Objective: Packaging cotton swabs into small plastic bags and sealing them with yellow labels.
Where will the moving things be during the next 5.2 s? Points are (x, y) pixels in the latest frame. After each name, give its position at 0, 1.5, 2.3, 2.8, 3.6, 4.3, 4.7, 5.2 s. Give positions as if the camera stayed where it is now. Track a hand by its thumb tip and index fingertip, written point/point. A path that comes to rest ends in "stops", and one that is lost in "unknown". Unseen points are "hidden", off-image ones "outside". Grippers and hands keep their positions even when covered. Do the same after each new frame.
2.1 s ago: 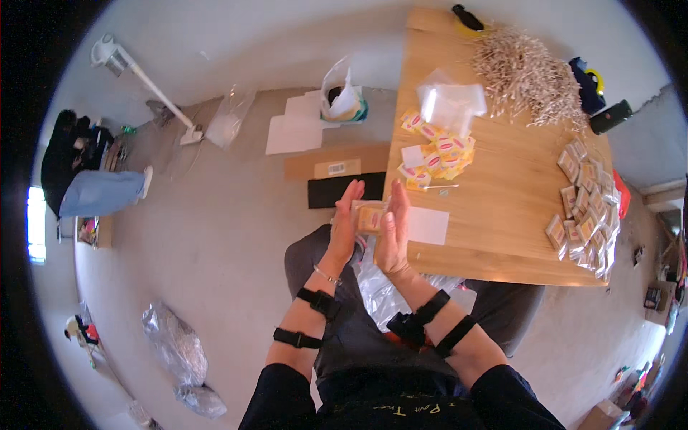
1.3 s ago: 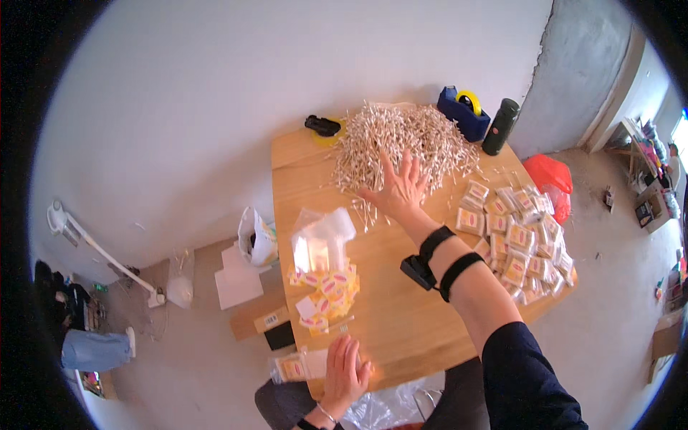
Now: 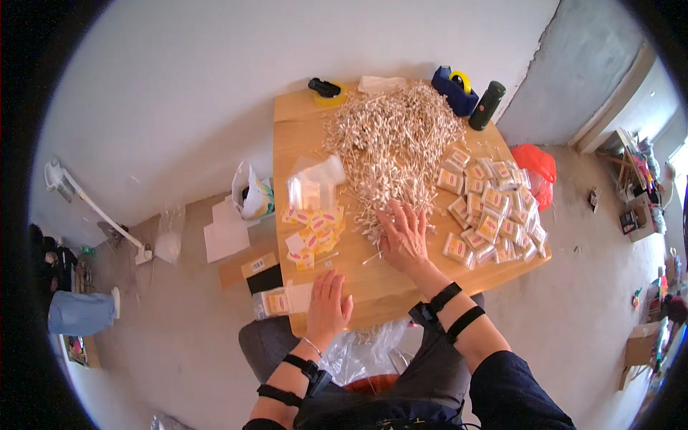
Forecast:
large heap of cotton swabs: (392, 145) (393, 166) stops
left hand: (349, 299)/(341, 277) (348, 293)/(332, 269) (337, 304)/(338, 297) (340, 300)/(343, 285) (342, 298)/(335, 280) (345, 304)/(344, 290) (346, 302)/(340, 298) (347, 304)/(342, 301)
right hand: (387, 237)/(381, 209) (408, 255)/(411, 228) (379, 272)/(378, 263) (406, 253)/(408, 246) (382, 263)/(380, 256) (380, 302)/(372, 300) (371, 331)/(366, 326) (384, 254)/(387, 234)

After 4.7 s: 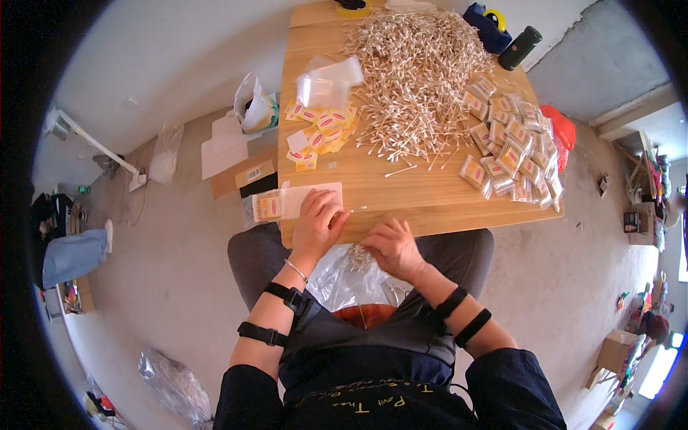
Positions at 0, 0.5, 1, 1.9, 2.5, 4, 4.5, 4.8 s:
small bunch of cotton swabs: hidden (355, 211) (352, 199) (352, 201) (351, 197) (353, 200) (356, 202) (359, 202)
left hand: (346, 214)/(340, 208) (346, 216)/(342, 211) (345, 216)/(339, 211) (347, 216)/(340, 199) (346, 214)/(344, 188) (346, 214)/(343, 194) (346, 213)/(346, 198) (348, 213)/(349, 202)
right hand: (370, 251)/(366, 244) (394, 167)/(401, 145) (367, 207)/(358, 189) (373, 189)/(369, 179) (401, 179)/(400, 166) (372, 194)/(375, 191) (408, 180)/(408, 173) (391, 185)/(389, 177)

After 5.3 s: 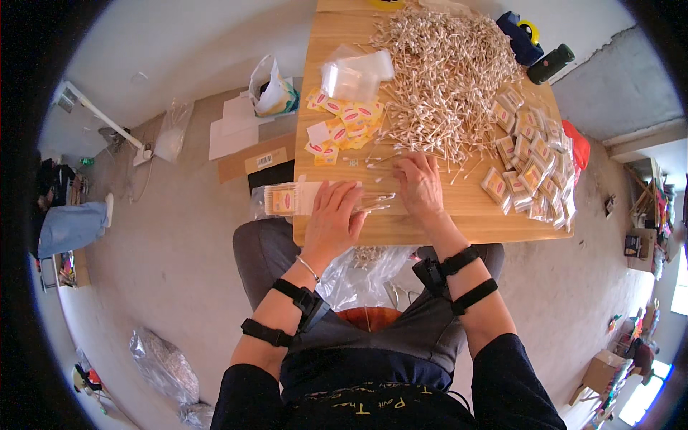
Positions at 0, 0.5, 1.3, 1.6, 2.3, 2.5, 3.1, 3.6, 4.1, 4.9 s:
small bunch of cotton swabs: (374, 201) (357, 203) (346, 198) (347, 196) (368, 195) (366, 195) (366, 197) (365, 198) (356, 202) (348, 199)
left hand: (361, 215)/(358, 190) (347, 209)/(340, 179) (325, 196)/(320, 171) (328, 199)/(322, 173) (334, 202)/(335, 180) (332, 200)/(331, 194) (361, 211)/(349, 175) (366, 214)/(360, 186) (342, 196)/(328, 169) (321, 189)/(325, 164)
right hand: (398, 173)/(394, 162) (373, 212)/(371, 187) (350, 219)/(358, 176) (355, 204)/(367, 164) (405, 203)/(409, 169) (408, 207)/(410, 172) (382, 204)/(390, 166) (401, 165)/(396, 150) (370, 193)/(370, 178) (341, 220)/(357, 178)

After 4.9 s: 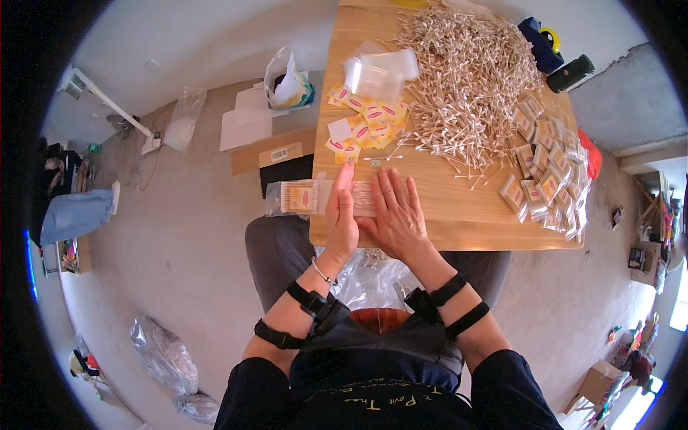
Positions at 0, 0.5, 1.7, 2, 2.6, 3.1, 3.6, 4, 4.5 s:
right hand: (360, 219)/(377, 178) (392, 187)/(402, 157) (355, 234)/(369, 191) (392, 195)/(399, 163) (381, 194)/(376, 175) (391, 181)/(391, 163) (392, 168)/(395, 162) (385, 187)/(379, 176) (410, 177)/(396, 157)

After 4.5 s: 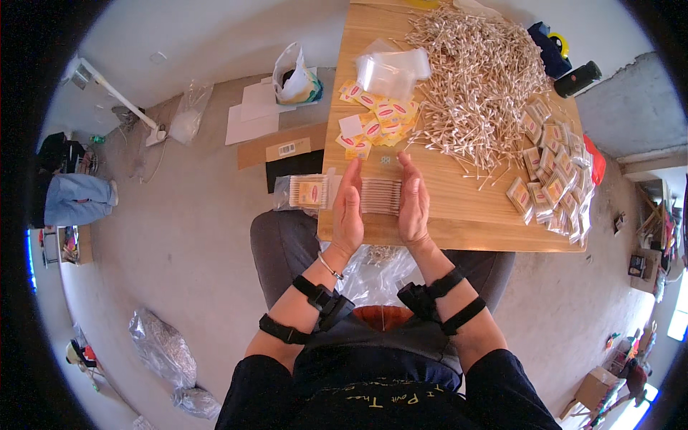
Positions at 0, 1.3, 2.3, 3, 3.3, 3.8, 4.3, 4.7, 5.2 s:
left hand: (347, 187)/(354, 159) (381, 237)/(375, 209) (390, 236)/(373, 202) (393, 225)/(372, 192) (392, 223)/(372, 192) (392, 217)/(373, 185) (374, 211)/(370, 178) (373, 206)/(369, 177) (364, 196)/(354, 170)
right hand: (417, 176)/(403, 156) (366, 236)/(390, 176) (369, 227)/(390, 176) (378, 221)/(390, 176) unknown

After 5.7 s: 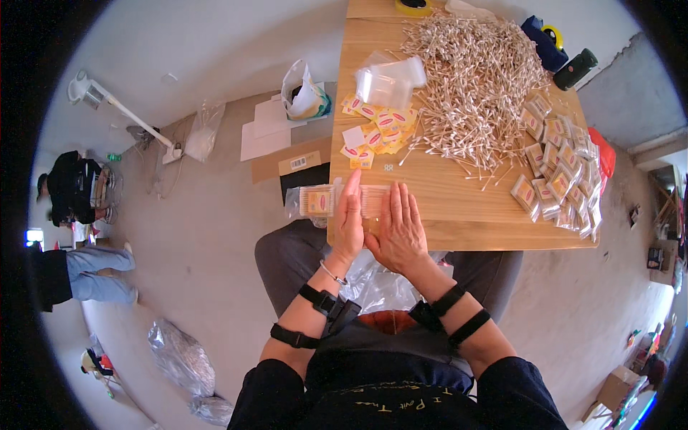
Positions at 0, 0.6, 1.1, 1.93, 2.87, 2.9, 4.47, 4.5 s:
small bunch of cotton swabs: (375, 201) (375, 202) (374, 201) (367, 201) (345, 201) (345, 201) (323, 202) (323, 200)
left hand: (353, 191)/(357, 169) (351, 185)/(360, 166) (351, 186)/(361, 167) (345, 186)/(353, 167) (308, 187)/(315, 174) (308, 188)/(315, 174) (309, 188)/(300, 168) (312, 190)/(300, 168)
right hand: (366, 233)/(390, 192) (361, 228)/(386, 192) (361, 231)/(384, 192) (357, 229)/(376, 191) (333, 234)/(355, 191) (333, 234)/(354, 191) (352, 193)/(360, 163) (366, 192)/(373, 162)

